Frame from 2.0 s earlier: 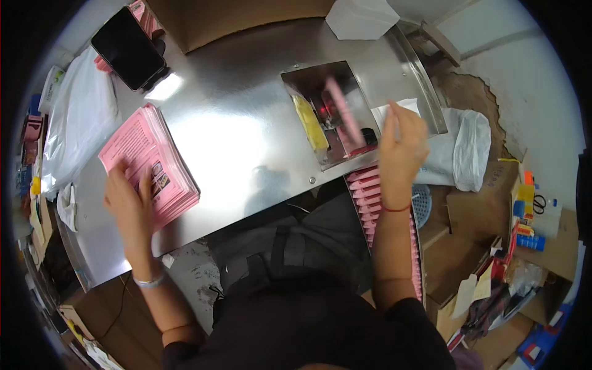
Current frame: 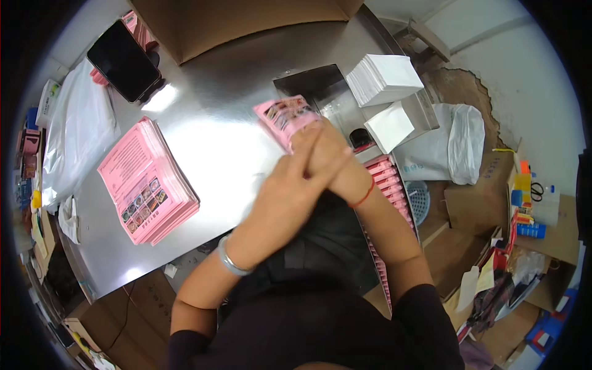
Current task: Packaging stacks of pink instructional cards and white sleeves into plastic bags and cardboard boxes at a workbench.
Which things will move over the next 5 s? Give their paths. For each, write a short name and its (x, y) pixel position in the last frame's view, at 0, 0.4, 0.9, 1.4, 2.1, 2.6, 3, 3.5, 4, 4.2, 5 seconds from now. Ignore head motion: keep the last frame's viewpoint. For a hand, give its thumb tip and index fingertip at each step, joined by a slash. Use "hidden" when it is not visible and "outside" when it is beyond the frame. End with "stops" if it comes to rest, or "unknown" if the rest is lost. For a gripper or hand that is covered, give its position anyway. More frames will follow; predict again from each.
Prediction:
pink printed sleeve: (291, 122) (338, 114) (338, 114) hidden hidden hidden hidden hidden hidden hidden hidden
pink printed sleeve: (145, 180) (145, 180) (156, 166) (289, 163) (265, 146) (270, 156) (292, 160) (339, 121) (339, 121) hidden hidden
pink printed sleeve: hidden hidden hidden (153, 172) (153, 172) (153, 172) (153, 172) (153, 170) (278, 151) (256, 135) hidden
pink printed sleeve: hidden hidden hidden hidden hidden hidden hidden hidden (153, 172) (153, 172) (274, 145)
stack of white napkins: (384, 79) (384, 79) (386, 77) (386, 107) (386, 108) (385, 111) stops
folded white napkin: hidden hidden hidden hidden hidden hidden hidden hidden (273, 202) (253, 157) hidden
left hand: (302, 190)/(326, 151) (169, 223)/(144, 183) (160, 179)/(143, 170) (287, 192)/(283, 168) (270, 177)/(262, 144) (273, 181)/(266, 160) (287, 189)/(306, 154) (148, 173)/(135, 172) (255, 190)/(255, 161) (265, 188)/(260, 171) (251, 169)/(252, 150)
right hand: (303, 142)/(294, 132) (378, 133)/(384, 120) (382, 70)/(392, 61) (387, 126)/(380, 105) (384, 101)/(391, 87) (400, 110)/(399, 93) (294, 166)/(287, 153) (385, 111)/(391, 98) (301, 196)/(282, 184) (272, 164)/(259, 150) (378, 118)/(380, 108)

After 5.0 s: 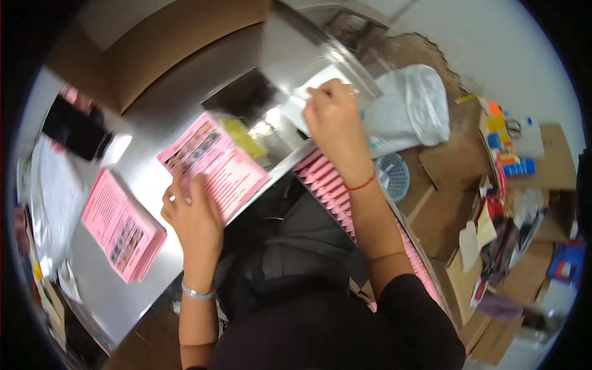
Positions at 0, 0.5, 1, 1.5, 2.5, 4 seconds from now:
pink printed sleeve: (213, 166) (222, 165) (280, 116) hidden hidden hidden
pink printed sleeve: (120, 225) (120, 225) (120, 225) (223, 165) (225, 169) hidden
pink printed sleeve: hidden hidden hidden (118, 228) (118, 228) (222, 173)
left hand: (204, 195)/(199, 177) (215, 198)/(215, 152) (112, 228)/(107, 233) (219, 207)/(207, 182) (225, 200)/(219, 161) (223, 209)/(211, 184)
right hand: (308, 104)/(308, 94) (216, 181)/(219, 172) (309, 104)/(313, 90) (255, 202)/(238, 189) (248, 196)/(231, 183) (270, 198)/(251, 188)

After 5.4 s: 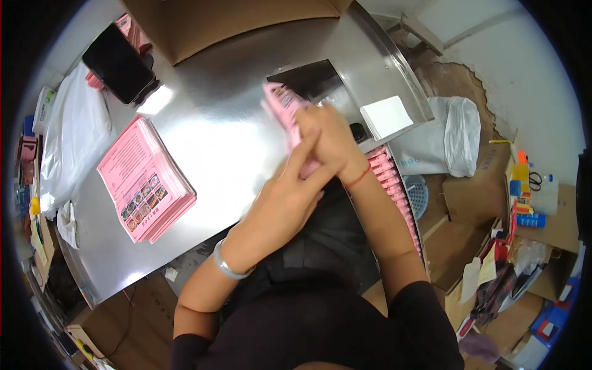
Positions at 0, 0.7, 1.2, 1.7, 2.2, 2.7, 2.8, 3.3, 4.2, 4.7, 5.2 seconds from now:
pink printed sleeve: (292, 122) (341, 114) hidden hidden hidden hidden hidden hidden hidden hidden hidden
pink printed sleeve: (143, 179) (266, 153) (269, 147) (243, 147) (245, 131) stops
long block of white napkins: hidden hidden hidden hidden hidden hidden hidden hidden hidden (384, 75) (375, 85)
left hand: (312, 189)/(323, 154) (285, 180)/(266, 159) (275, 181)/(262, 161) (242, 178)/(222, 156) (263, 78)/(241, 32) unknown
right hand: (296, 127)/(297, 121) (376, 126)/(382, 112) (377, 121)/(379, 106) (247, 156)/(242, 146) (348, 38)/(335, 35) unknown

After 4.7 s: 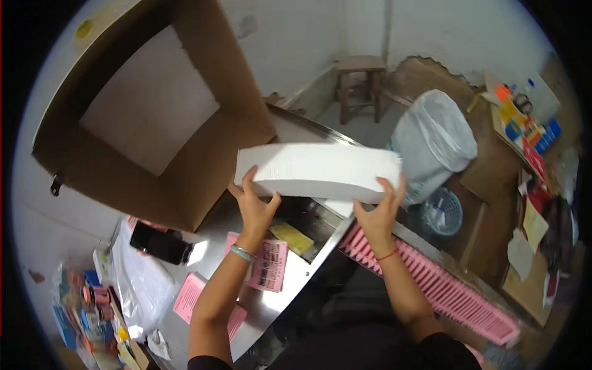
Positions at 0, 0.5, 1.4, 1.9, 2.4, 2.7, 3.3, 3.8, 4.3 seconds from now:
long block of white napkins: (319, 170) (325, 177) (335, 174) (352, 179) (366, 178) (369, 176) (332, 198) (338, 187) (340, 196)
left hand: (269, 191)/(248, 164) (274, 177)/(258, 151) (291, 190)/(275, 157) (301, 179)/(274, 161) (312, 170)/(282, 164) (361, 195)/(342, 165) (314, 158)/(299, 167) (348, 209)/(354, 192) (278, 255)/(274, 235)
right hand: (358, 198)/(379, 174) (365, 183)/(392, 149) (389, 217)/(403, 196) (386, 212)/(398, 192) (377, 201)/(389, 185) (362, 194)/(384, 179) (361, 205)/(361, 181) (346, 181)/(336, 179) (330, 206)/(326, 195)

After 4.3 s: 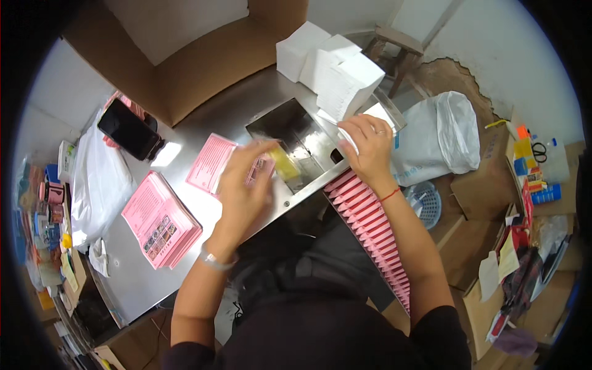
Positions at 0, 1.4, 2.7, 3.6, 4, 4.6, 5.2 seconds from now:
pink printed sleeve: (227, 168) (259, 184) (272, 194) (305, 142) (305, 142) hidden hidden
pink printed sleeve: (159, 219) (159, 219) (159, 219) (170, 204) (234, 190) (258, 186) (260, 212)
long block of white napkins: (372, 122) (341, 131) stops
left hand: (265, 170)/(270, 145) (256, 199)/(245, 187) (267, 221)/(252, 191) (178, 223)/(162, 200) (238, 210)/(229, 203) (264, 216)/(266, 193) (272, 235)/(246, 208)
right hand: (339, 139)/(339, 126) (366, 133)/(367, 120) (305, 205)/(290, 183) (357, 132)/(361, 120) (362, 139)/(363, 125) (326, 163)/(320, 148) (375, 147)/(371, 120)

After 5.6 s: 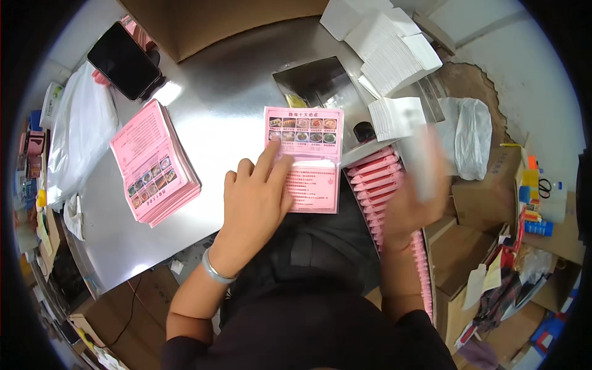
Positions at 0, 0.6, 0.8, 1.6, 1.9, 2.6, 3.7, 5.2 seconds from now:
pink printed sleeve: (302, 159) (315, 112) (348, 110) hidden hidden hidden hidden hidden
pink printed sleeve: (152, 162) (152, 162) (158, 154) (277, 148) (279, 148) (287, 154) (284, 133) (351, 133)
pink printed sleeve: hidden hidden hidden (155, 162) (155, 162) (155, 162) (155, 162) (281, 153)
folded white napkin: hidden hidden hidden (284, 183) (282, 146) hidden hidden hidden
left hand: (285, 191)/(283, 160) (218, 181)/(209, 145) (191, 162)/(170, 139) (261, 181)/(257, 157) (276, 183)/(281, 152) (280, 178)/(277, 152) (291, 175)/(277, 132) (301, 179)/(281, 158)
right hand: (413, 157)/(423, 135) (345, 109)/(351, 103) (386, 117)/(394, 107) (296, 181)/(279, 165) (388, 122)/(390, 110) (386, 122)/(390, 112) (309, 149)/(294, 117) (379, 123)/(383, 111)

